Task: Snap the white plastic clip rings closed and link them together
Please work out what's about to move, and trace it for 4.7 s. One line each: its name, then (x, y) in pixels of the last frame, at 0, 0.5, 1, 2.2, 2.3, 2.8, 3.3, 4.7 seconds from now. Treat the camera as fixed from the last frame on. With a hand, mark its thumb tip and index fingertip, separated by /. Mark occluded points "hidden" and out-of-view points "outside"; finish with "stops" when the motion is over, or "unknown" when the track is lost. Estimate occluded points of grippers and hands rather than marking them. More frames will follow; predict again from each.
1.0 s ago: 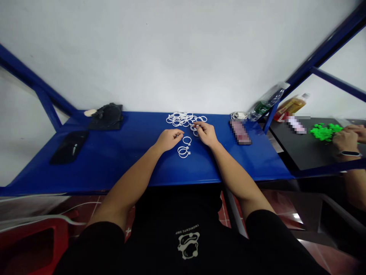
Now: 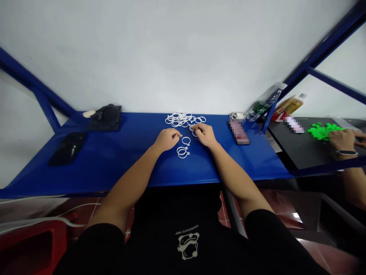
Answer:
white plastic clip ring: (178, 136) (180, 134) (180, 135) (171, 148) stops
white plastic clip ring: (193, 128) (194, 129) (187, 139) (189, 143) stops
left hand: (176, 136)/(181, 137) (177, 135)/(183, 132) (178, 133)/(181, 132) (182, 134)/(184, 129) (181, 132)/(183, 130) (176, 128)/(179, 125) (173, 128)/(176, 123) (174, 131)/(180, 133)
right hand: (196, 130)/(190, 129) (199, 129)/(192, 130) (189, 140)/(184, 142) (185, 134)/(183, 131) (188, 132)/(185, 127) (193, 133)/(191, 129) (200, 131)/(199, 120) (199, 127)/(195, 126)

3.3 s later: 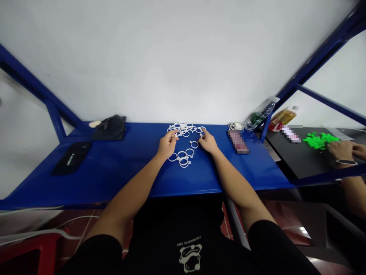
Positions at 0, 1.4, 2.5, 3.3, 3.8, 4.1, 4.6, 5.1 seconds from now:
white plastic clip ring: (194, 145) (194, 145) (193, 144) (190, 152) stops
white plastic clip ring: (177, 135) (180, 140) (185, 147) stops
white plastic clip ring: (202, 134) (198, 135) hidden hidden (196, 139) stops
left hand: (174, 137)/(178, 132) (176, 141)/(181, 142) (178, 141)/(183, 138) (178, 142)/(183, 139) (175, 141)/(183, 140) (173, 141)/(180, 143) (177, 143)/(181, 141) (177, 139)/(179, 132)
right hand: (200, 140)/(199, 130) (200, 136)/(196, 136) (196, 142)/(189, 137) (194, 142)/(194, 134) (197, 141)/(192, 136) (196, 140)/(191, 139) (197, 140)/(193, 142) (196, 141)/(190, 141)

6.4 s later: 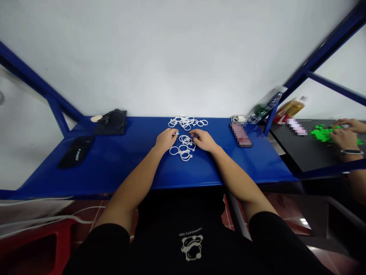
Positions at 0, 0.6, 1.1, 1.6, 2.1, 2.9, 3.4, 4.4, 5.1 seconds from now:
white plastic clip ring: (176, 134) (187, 135) (180, 131) (177, 133) (178, 135) (185, 134) hidden hidden hidden
white plastic clip ring: hidden hidden hidden hidden hidden (197, 124) (198, 124) (195, 131) (192, 135)
white plastic clip ring: (204, 123) (204, 123) (204, 123) (204, 123) (204, 123) (204, 123) (203, 125) (196, 133) (194, 133)
left hand: (175, 136)/(178, 131) (184, 136)/(188, 130) (181, 132)/(182, 129) (179, 132)/(181, 131) (179, 134)/(182, 134) (178, 135)/(184, 132) (189, 142)/(190, 134) (192, 148)/(192, 141) (181, 132)/(184, 129)
right hand: (196, 139)/(189, 133) (187, 136)/(184, 129) (195, 128)/(192, 126) (199, 127)/(196, 127) (200, 132)/(194, 132) (193, 137)/(188, 130) (200, 132)/(197, 125) (196, 134)/(195, 136) (192, 135)/(190, 126)

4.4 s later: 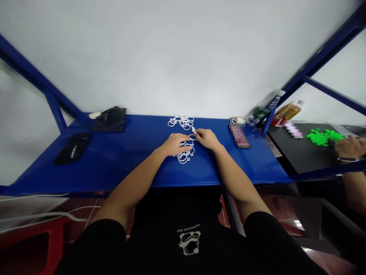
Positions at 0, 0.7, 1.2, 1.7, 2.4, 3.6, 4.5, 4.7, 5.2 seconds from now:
white plastic clip ring: hidden (181, 130) (180, 131) (180, 131) (180, 134) (175, 135) stops
left hand: (191, 147)/(191, 141) (181, 131)/(184, 129) (179, 131)/(182, 128) (181, 132)/(183, 129) (180, 135)/(183, 133) (175, 135)/(178, 133) (175, 125)/(175, 122) (174, 126)/(173, 126) (164, 115)/(165, 122)
right hand: (195, 134)/(195, 136) (192, 134)/(190, 125) (194, 127)/(197, 128) (201, 127)/(201, 126) (200, 130)/(196, 129) (202, 139)/(195, 135) (198, 131)/(194, 128) (199, 129)/(195, 127) (200, 132)/(192, 130)

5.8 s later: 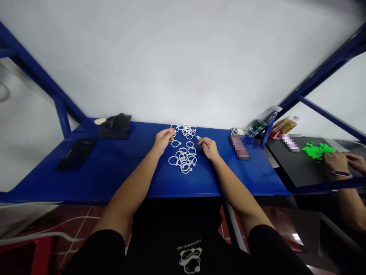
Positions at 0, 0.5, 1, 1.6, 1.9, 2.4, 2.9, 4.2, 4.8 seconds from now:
white plastic clip ring: (199, 139) (194, 147) (194, 147) (194, 147) (194, 147) (194, 147) (194, 147) hidden hidden
white plastic clip ring: (174, 128) (172, 133) (170, 133) (174, 134) (175, 134) (175, 135) (175, 135) (173, 135) (174, 138)
white plastic clip ring: hidden hidden (196, 133) (207, 137) (206, 140) (202, 139) (203, 139) (195, 146) (201, 150)
left hand: (176, 131)/(174, 131) (173, 130)/(171, 137) (178, 132)/(170, 135) (177, 131)/(175, 129) (176, 132)/(177, 132) (177, 135)/(178, 134) (176, 139)/(179, 138) (179, 140)/(179, 135) (176, 141)/(177, 140)
right hand: (203, 145)/(198, 145) (198, 138)/(198, 139) (197, 137)/(196, 137) (205, 133)/(208, 138) (201, 136)/(208, 138) (200, 137)/(200, 137) (205, 136)/(204, 136) (196, 144)/(194, 143) (194, 141)/(190, 135)

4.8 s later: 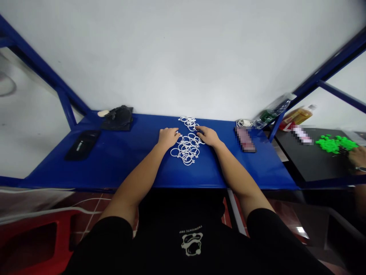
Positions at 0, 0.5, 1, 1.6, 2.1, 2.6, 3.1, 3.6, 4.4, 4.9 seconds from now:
white plastic clip ring: (197, 128) (202, 134) (204, 133) (205, 131) (197, 134) (193, 137) hidden hidden hidden hidden
white plastic clip ring: hidden hidden hidden hidden hidden hidden (193, 125) (202, 124) (208, 134) (208, 134)
white plastic clip ring: hidden hidden hidden hidden hidden hidden (193, 122) (203, 124) (219, 126) (218, 127)
right hand: (197, 134)/(193, 127) (203, 133)/(198, 132) (204, 132)/(199, 132) (208, 132)/(203, 135) (200, 135)/(195, 128) (203, 127)/(201, 128) (192, 128)/(190, 121) (202, 129)/(203, 128) (220, 122)/(222, 117) (217, 124)/(216, 123)

